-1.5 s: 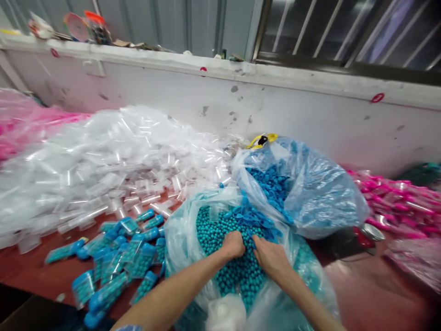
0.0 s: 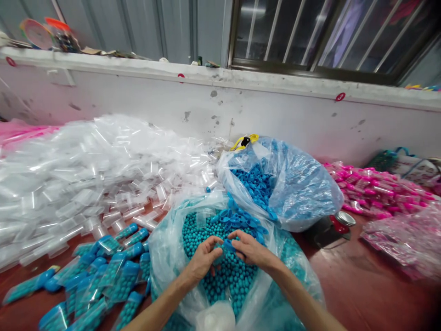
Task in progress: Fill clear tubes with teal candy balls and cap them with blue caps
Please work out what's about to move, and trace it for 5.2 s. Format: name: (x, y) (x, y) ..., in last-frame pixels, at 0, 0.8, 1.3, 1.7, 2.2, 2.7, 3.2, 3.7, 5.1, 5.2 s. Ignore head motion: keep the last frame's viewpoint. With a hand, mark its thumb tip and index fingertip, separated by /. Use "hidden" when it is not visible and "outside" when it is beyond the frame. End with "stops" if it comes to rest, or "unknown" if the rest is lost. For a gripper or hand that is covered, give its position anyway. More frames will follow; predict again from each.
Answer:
blue tube cap: (229, 244) (219, 248) (219, 246) (220, 243) (219, 236) (217, 238) hidden hidden hidden hidden
clear plastic tube: (201, 219) (201, 219) (201, 219) (201, 219) (201, 219) (201, 219) (201, 219) (204, 224) (211, 250) (213, 250)
left hand: (225, 248)/(224, 245) (223, 251)/(222, 243) (223, 246)/(221, 243) (225, 250)/(222, 237) (227, 238)/(223, 234) (221, 242)/(223, 233) (190, 228)/(190, 221) (206, 229)/(205, 225) (207, 253)/(210, 251) (210, 253)/(213, 251)
right hand: (232, 242)/(229, 241) (224, 241)/(223, 248) (231, 240)/(227, 236) (224, 242)/(220, 241) (216, 262)/(216, 234) (210, 272)/(215, 232) (221, 229)/(214, 228) (227, 252)/(221, 257) (224, 252)/(222, 256) (230, 248)/(228, 250)

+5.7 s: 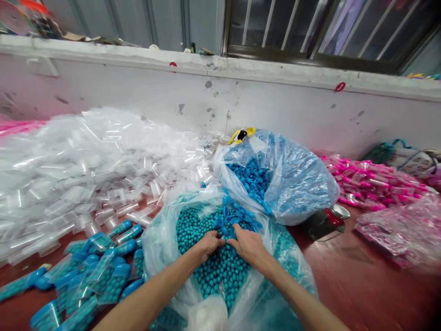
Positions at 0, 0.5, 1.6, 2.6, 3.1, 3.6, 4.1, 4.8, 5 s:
clear plastic tube: (220, 241) (218, 240) (219, 246) (217, 250) (216, 252) (214, 248) (212, 254) hidden hidden
blue tube cap: hidden (233, 232) (225, 236) (221, 240) (218, 243) (218, 238) (212, 243) hidden hidden
pile of filled capped tubes: (93, 274) (93, 274) (93, 274) (93, 274) (93, 274) (93, 274) (93, 274) (86, 287) (85, 286)
left hand: (227, 242)/(225, 242) (227, 240)/(227, 235) (225, 241)/(224, 239) (224, 245)/(221, 233) (221, 242)/(220, 236) (218, 244)/(216, 232) (219, 245)/(219, 241) (110, 246)/(113, 231) (137, 241)/(140, 228)
right hand: (232, 240)/(235, 234) (238, 234)/(235, 225) (233, 237)/(224, 236) (229, 240)/(227, 245) (227, 248)/(220, 248) (220, 252)/(216, 226) (206, 275)/(212, 234) unknown

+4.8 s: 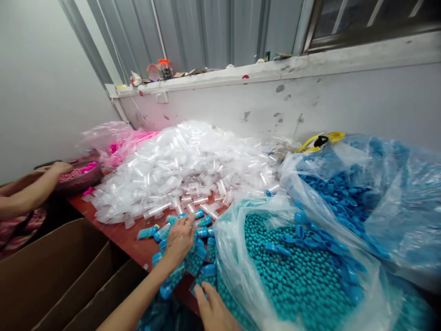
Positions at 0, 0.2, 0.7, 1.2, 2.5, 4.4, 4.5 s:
pile of filled capped tubes: (183, 250) (178, 249) (167, 260) (160, 241) (161, 265) hidden hidden
left hand: (196, 225)/(197, 214) (210, 229)/(212, 218) (185, 266)/(192, 256) (153, 231)/(152, 221) (171, 240)/(172, 231) unknown

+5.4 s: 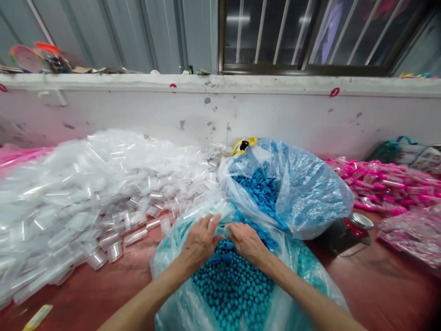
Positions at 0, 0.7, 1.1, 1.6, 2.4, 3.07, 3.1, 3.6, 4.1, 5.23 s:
plastic bag of teal candy balls: (236, 274) (236, 274) (236, 274) (236, 274) (233, 281) (237, 284) (237, 284) (241, 290) stops
left hand: (220, 234)/(220, 217) (208, 252)/(205, 258) (210, 266)/(213, 251) outside/(273, 322) (268, 315)/(266, 289) (264, 319)/(272, 313) (261, 316)/(269, 312) (209, 280)/(224, 268) (220, 264)/(223, 255) unknown
right hand: (231, 237)/(227, 235) (247, 252)/(248, 257) (241, 258)/(235, 246) outside/(375, 328) (298, 264)/(294, 257) (261, 276)/(254, 282) (261, 276)/(254, 284) (240, 255)/(236, 258) (234, 245)/(231, 239) (257, 260)/(256, 257)

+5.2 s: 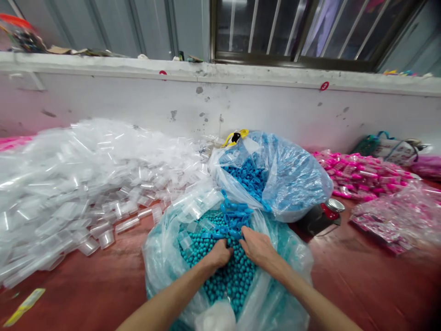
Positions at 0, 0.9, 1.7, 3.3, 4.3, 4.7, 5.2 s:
clear plastic tube: hidden (215, 256) (216, 259) (216, 262) (116, 297) (61, 316) (61, 316)
blue tube cap: hidden (231, 245) (223, 246) (215, 246) (128, 284) (81, 305) (81, 305)
right hand: (242, 241)/(240, 239) (239, 254)/(234, 256) (225, 245)/(218, 239) (214, 287)/(215, 239) (221, 257)/(216, 251) (215, 242)/(212, 243) (233, 250)/(232, 248)

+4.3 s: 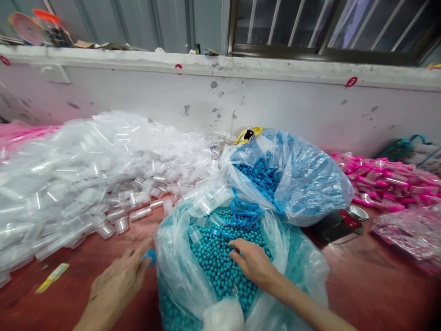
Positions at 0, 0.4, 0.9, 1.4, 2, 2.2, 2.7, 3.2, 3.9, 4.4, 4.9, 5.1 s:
clear plastic tube: (130, 280) (83, 291) stops
blue tube cap: (141, 270) (99, 283) stops
clear plastic tube: hidden hidden (220, 233) (235, 254) (233, 256) (231, 253) (230, 251) (230, 257) stops
blue tube cap: hidden hidden hidden (240, 244) (235, 246) (233, 243) (232, 238) (228, 243) stops
right hand: (231, 254)/(226, 247) (224, 238)/(221, 240) (242, 249)/(241, 246) (246, 248)/(238, 242) (242, 247)/(235, 254) (241, 250)/(235, 255) (235, 252)/(229, 232) (225, 270)/(228, 234) (224, 277)/(227, 236) (224, 279)/(228, 236) (222, 275)/(228, 238) (222, 274)/(227, 236)

